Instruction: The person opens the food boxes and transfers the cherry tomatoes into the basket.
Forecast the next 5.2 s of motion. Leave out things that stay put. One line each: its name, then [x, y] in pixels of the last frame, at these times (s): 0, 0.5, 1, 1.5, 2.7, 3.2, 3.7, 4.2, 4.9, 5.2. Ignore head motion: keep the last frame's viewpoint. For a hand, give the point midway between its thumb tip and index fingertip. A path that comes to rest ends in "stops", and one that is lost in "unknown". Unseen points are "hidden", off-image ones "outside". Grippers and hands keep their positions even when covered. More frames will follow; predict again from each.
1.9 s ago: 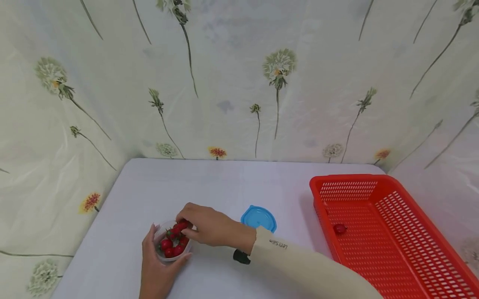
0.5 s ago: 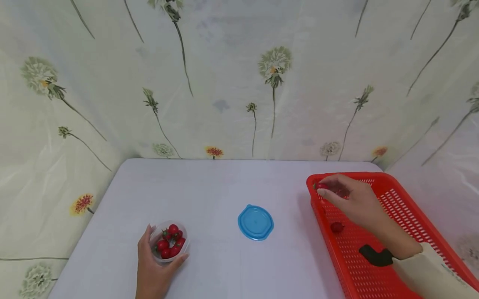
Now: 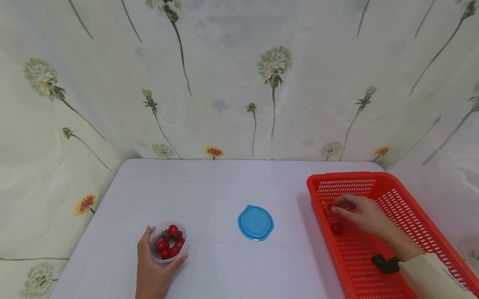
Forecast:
right hand: [336, 207] [329, 216] [328, 217] [333, 207] [181, 240] [170, 247] [171, 247] [177, 252] [175, 251] [177, 243]

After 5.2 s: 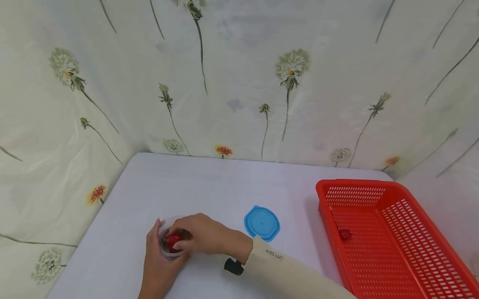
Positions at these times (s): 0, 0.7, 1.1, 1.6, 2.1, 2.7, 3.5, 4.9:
red cherry tomato: [174, 240] [202, 222] [233, 217] [262, 225] [297, 221] [338, 208] [336, 221] hidden
right hand: [185, 239] [210, 224] [240, 219] [268, 228] [299, 222] [340, 208] [337, 222] [342, 210]

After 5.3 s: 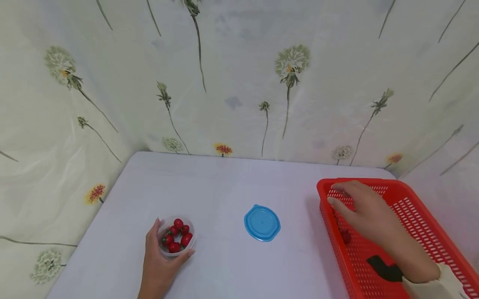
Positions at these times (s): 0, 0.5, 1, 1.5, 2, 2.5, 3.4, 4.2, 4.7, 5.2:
red cherry tomato: [174, 248] [174, 248] [174, 248] [174, 248] [170, 245] [168, 243] [176, 244] [189, 230] [245, 224] [299, 214]
right hand: [335, 196] [278, 204] [218, 233] [194, 235] [179, 241] [180, 242] [184, 245] [196, 230] [251, 227] [301, 216]

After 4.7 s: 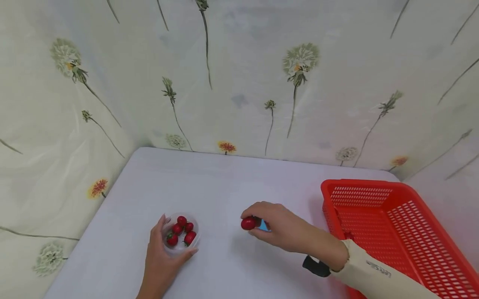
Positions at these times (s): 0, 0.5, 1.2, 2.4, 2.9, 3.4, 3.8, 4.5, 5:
red cherry tomato: [249, 223] [303, 215] [330, 199] [341, 214] [340, 217] [341, 218] stops
right hand: [255, 226] [305, 216] [332, 199] [334, 217] [335, 220] [336, 222] [339, 218] [343, 198] [255, 208]

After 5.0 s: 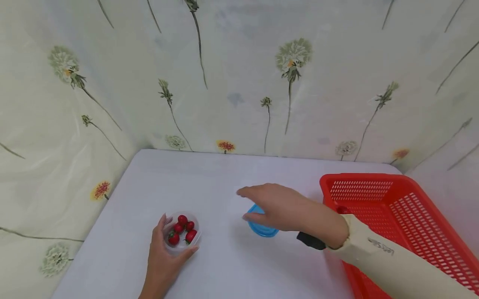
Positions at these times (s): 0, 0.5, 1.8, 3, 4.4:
red cherry tomato: [178, 228] [178, 228] [172, 237] hidden [276, 199]
right hand: [252, 205] [199, 224] [185, 237] [182, 232] [276, 202]

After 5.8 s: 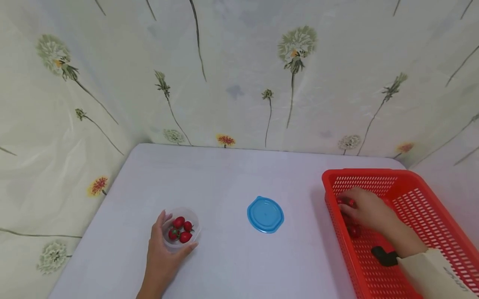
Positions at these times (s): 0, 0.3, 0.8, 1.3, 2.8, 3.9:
right hand: [342, 203] [343, 203] [344, 203] [344, 203] [351, 191] [196, 214]

